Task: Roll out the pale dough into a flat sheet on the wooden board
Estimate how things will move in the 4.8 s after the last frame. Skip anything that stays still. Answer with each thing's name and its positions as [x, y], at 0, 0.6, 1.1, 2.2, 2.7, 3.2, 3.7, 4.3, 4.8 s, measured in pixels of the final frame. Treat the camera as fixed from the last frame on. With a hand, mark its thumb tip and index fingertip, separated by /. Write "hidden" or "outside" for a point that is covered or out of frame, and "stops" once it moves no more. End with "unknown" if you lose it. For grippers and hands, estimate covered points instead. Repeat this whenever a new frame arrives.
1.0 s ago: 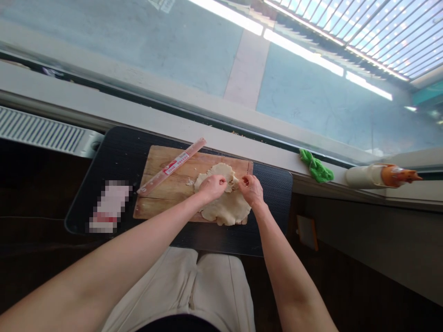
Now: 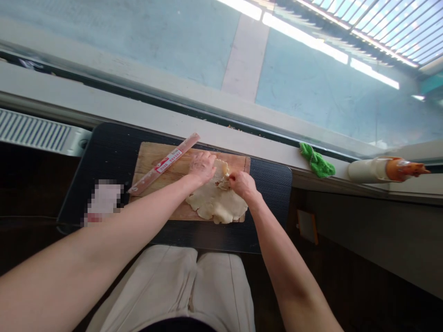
left hand: [216, 167]/[216, 162] [215, 174]/[214, 175] [210, 159]/[210, 164] [230, 173]/[229, 175] [220, 182]/[220, 183] [222, 186]/[220, 187] [196, 186]/[195, 189] [220, 220]/[217, 226] [217, 223]/[213, 229]
right hand: [232, 177]/[229, 178] [228, 172]/[228, 165] [229, 165]/[226, 166] [237, 178]/[240, 172] [251, 169]/[248, 167] [233, 178]/[231, 179] [233, 191]/[230, 189] [224, 219]/[223, 228] [215, 223]/[216, 226]

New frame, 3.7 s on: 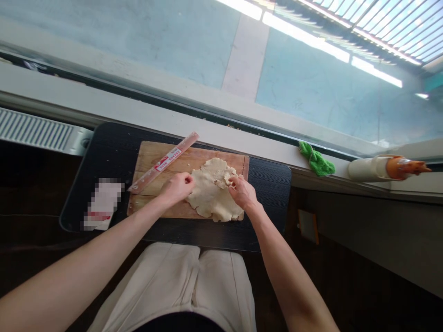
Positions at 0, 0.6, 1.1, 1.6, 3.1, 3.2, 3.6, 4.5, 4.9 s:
left hand: [195, 183]/[194, 186] [219, 217]/[216, 223] [216, 220]/[212, 225] [217, 220]/[214, 223] [220, 183]/[221, 184] [220, 184]/[221, 183] [223, 182]/[221, 183] [220, 184]/[221, 187] [170, 163]/[168, 153]
right hand: [232, 189]/[229, 186] [223, 216]/[222, 225] [214, 220]/[215, 223] [210, 224]/[216, 229] [232, 182]/[230, 182] [231, 185]/[230, 181] [229, 182]/[230, 181] [230, 178]/[226, 179] [230, 180]/[224, 180]

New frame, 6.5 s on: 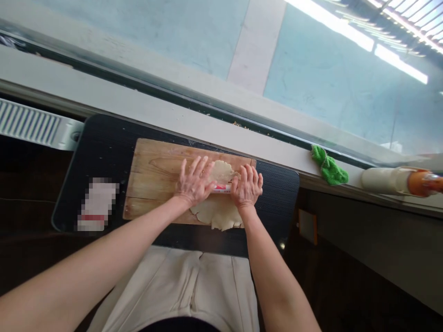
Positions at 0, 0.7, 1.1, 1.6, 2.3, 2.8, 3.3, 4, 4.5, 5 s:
wooden rolling pin with red and white label: [220, 186] [218, 192] [220, 180] [220, 186] [222, 174] [222, 177] [222, 184] [223, 177] [222, 185] [223, 189]
left hand: [215, 179]/[215, 160] [214, 188]/[215, 170] [211, 169]/[208, 150] [213, 173]/[211, 154] [213, 161]/[212, 144] [215, 168]/[214, 151] [216, 173]/[217, 157] [217, 172]/[215, 154] [218, 178]/[218, 160] [219, 188]/[222, 171]
right hand: [237, 175]/[242, 164] [237, 184]/[243, 171] [239, 169]/[246, 156] [240, 170]/[245, 159] [242, 154]/[247, 145] [241, 158]/[247, 149] [242, 164]/[246, 154] [242, 163]/[249, 152] [243, 171]/[247, 159] [246, 182]/[249, 169]

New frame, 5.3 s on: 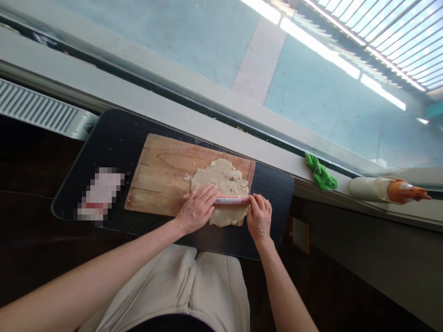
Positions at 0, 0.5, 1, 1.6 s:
wooden rolling pin with red and white label: [226, 199] [250, 199] [257, 188] [259, 187]
left hand: [212, 206]/[220, 193] [210, 173]/[202, 170] [204, 178]/[202, 177] [205, 184]/[203, 184]
right hand: [252, 208]/[250, 196] [258, 226]/[259, 222] [247, 208]/[248, 208] [246, 208]/[249, 208]

